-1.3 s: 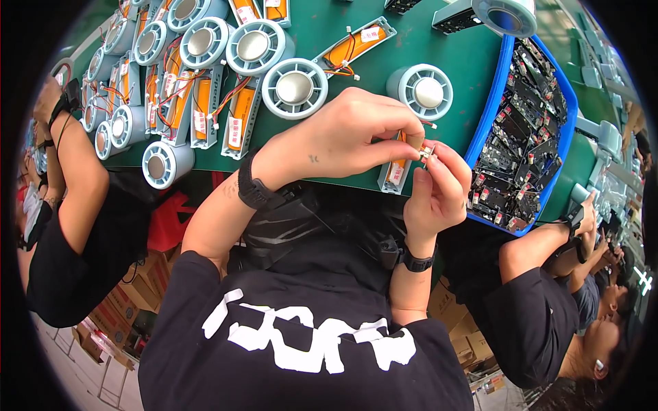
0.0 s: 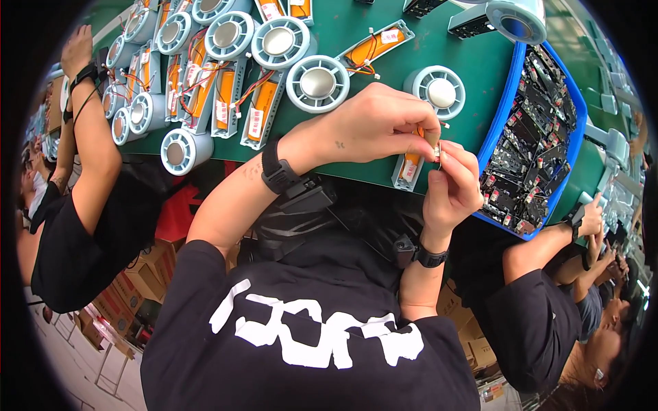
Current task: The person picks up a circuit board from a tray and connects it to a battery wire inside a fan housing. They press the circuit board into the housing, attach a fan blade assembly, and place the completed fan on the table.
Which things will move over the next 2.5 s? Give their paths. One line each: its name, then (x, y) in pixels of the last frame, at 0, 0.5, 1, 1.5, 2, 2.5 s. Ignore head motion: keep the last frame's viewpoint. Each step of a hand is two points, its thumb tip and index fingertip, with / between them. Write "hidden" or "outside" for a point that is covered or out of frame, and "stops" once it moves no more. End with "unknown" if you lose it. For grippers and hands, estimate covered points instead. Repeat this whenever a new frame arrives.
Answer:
small black circuit board: (440, 156) (437, 157) (453, 147) (435, 144) stops
red and black battery wire with white plug: (433, 150) (430, 147) (443, 128) (429, 134) hidden hidden
left hand: (428, 157)/(427, 140) (420, 144)/(421, 130) (415, 122)/(429, 116) (421, 132)/(428, 126) stops
right hand: (423, 164)/(437, 154) (426, 165)/(440, 152) (438, 150)/(457, 137) (423, 147)/(440, 135) (423, 150)/(439, 136) (429, 152)/(442, 134)

